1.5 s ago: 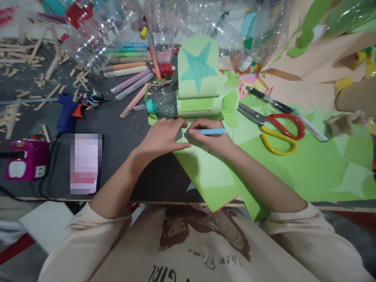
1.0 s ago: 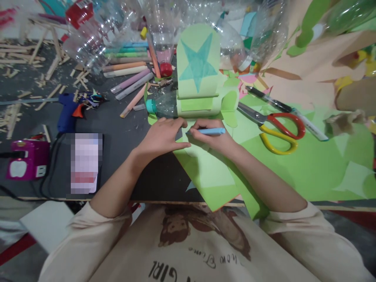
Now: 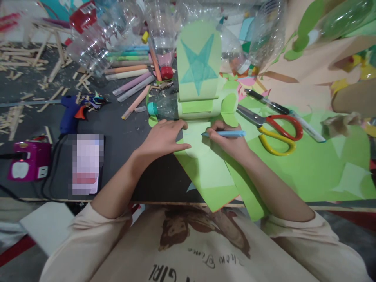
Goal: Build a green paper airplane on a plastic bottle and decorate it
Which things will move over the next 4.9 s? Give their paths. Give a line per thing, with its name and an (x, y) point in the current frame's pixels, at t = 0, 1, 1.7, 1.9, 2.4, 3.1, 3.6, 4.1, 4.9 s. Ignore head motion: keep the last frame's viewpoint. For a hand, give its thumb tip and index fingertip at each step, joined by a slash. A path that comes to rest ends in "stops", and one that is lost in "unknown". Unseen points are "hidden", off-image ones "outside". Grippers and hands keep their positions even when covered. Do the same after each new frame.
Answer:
light blue marker: (224, 134) (233, 138) (234, 141) (232, 142) (230, 146) (231, 142) (226, 150) (217, 160) (236, 146)
left hand: (190, 147)/(184, 130) (188, 147)/(184, 130) (189, 147)/(185, 131) (189, 147)/(185, 131) (190, 147)/(190, 129) (194, 148)/(195, 123) stops
right hand: (208, 133)/(214, 139) (215, 137)/(216, 141) (213, 139)/(215, 139) (213, 139)/(214, 140) (211, 141)/(213, 143) (212, 138)/(213, 139) (207, 143)/(210, 148) (200, 152)/(200, 158) (210, 139)/(211, 149)

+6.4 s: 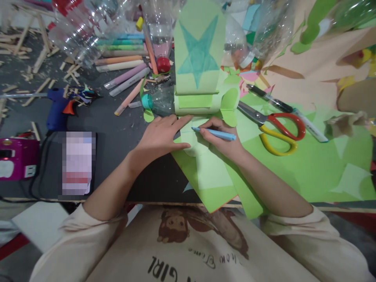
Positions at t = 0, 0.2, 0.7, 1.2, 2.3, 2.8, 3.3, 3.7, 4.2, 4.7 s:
light blue marker: (215, 133) (215, 136) (213, 144) (212, 151) (219, 134) (225, 137) (226, 139) (230, 137) (206, 139) (204, 139)
left hand: (189, 144)/(189, 117) (189, 143)/(188, 117) (185, 133)/(188, 117) (184, 134)/(188, 117) (185, 135)/(188, 117) (184, 135)/(189, 117) (184, 135)/(189, 117) (186, 144)/(190, 117) stops
right hand: (199, 132)/(202, 134) (199, 134)/(202, 138) (196, 142)/(200, 148) (196, 150)/(204, 157) (204, 132)/(205, 135) (210, 137)/(212, 142) (210, 141)/(214, 147) (212, 135)/(215, 143) (192, 139)/(193, 137) (191, 140)/(192, 142)

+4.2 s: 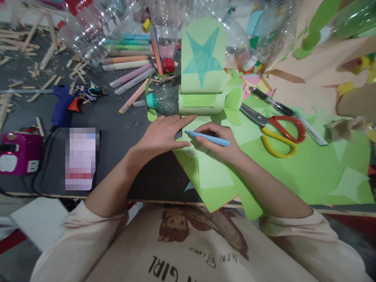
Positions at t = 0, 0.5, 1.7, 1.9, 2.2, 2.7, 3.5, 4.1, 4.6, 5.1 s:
light blue marker: (209, 139) (206, 139) (224, 141) (227, 141) (229, 141) (230, 141) (223, 129) stops
right hand: (195, 138)/(195, 137) (194, 139)/(194, 141) (210, 147)/(213, 148) (214, 148)/(215, 150) (217, 149)/(218, 151) (216, 148)/(218, 150) (207, 127)/(210, 127) (206, 127)/(209, 127) (206, 129)/(209, 128) (205, 130)/(208, 130)

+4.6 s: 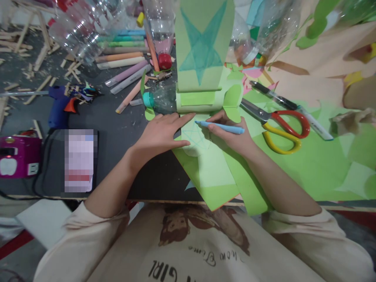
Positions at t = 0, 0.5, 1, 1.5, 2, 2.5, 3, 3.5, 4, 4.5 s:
light blue marker: (221, 127) (220, 128) (220, 130) (217, 133) (222, 128) (221, 129) (220, 128) (221, 129) (221, 128) (229, 125)
right hand: (205, 127)/(208, 126) (204, 128)/(207, 128) (203, 131)/(207, 131) (202, 134)/(204, 135) (205, 128)/(210, 128) (203, 130)/(208, 130) (205, 129)/(208, 130) (205, 128)/(209, 129) (207, 128)/(209, 129) (212, 123)/(215, 125)

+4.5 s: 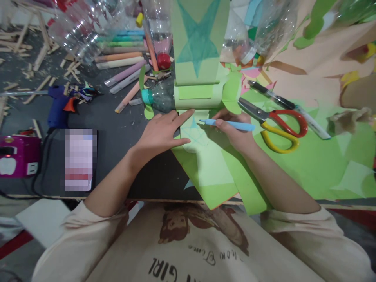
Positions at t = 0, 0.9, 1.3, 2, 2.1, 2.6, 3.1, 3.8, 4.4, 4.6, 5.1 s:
light blue marker: (227, 125) (236, 119) (233, 123) (212, 122) (212, 122) (212, 123) (213, 123) (213, 123) (214, 123) (213, 124) (216, 122)
left hand: (189, 139)/(190, 110) (186, 127)/(192, 110) (192, 136)/(190, 113) stops
right hand: (211, 122)/(214, 124) (243, 107)/(216, 112) (232, 115)/(216, 126) (190, 124)/(197, 129) (191, 124)/(197, 129) (196, 126)/(198, 129) (198, 126)/(199, 129) (199, 127)/(200, 131) (193, 129)/(195, 132) (194, 130)/(196, 133) (198, 129)/(199, 133)

